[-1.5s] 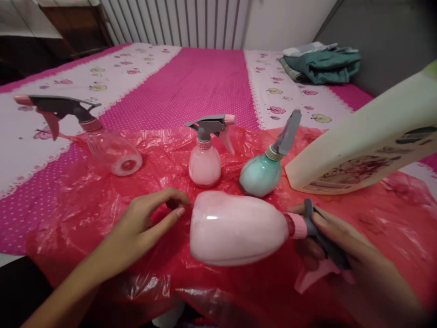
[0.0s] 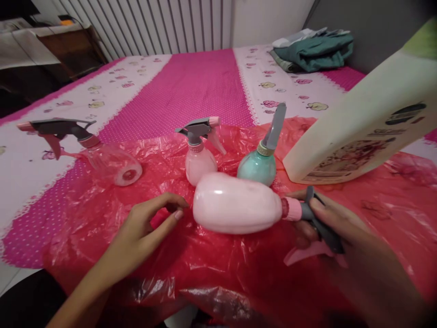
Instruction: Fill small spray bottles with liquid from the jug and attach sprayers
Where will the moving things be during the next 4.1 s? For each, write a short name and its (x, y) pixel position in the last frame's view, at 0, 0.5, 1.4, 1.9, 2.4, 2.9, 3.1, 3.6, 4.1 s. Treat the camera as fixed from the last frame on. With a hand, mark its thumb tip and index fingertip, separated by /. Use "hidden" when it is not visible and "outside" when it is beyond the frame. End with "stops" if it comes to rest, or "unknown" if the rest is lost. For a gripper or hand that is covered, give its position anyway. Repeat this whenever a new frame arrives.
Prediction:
large pink spray bottle with gray sprayer: (248, 206) (252, 208) (247, 224) (240, 230) (239, 229) (238, 228) (240, 212) (239, 210) (243, 204)
right hand: (301, 200)/(289, 208) (308, 201)/(299, 208) (303, 203)/(295, 203) (293, 203)/(288, 206) unknown

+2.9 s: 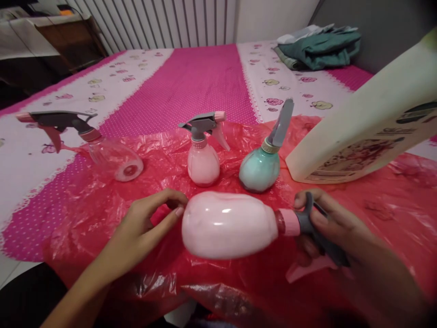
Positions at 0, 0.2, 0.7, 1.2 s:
large pink spray bottle with gray sprayer: (242, 225) (244, 208) (243, 207) (247, 201)

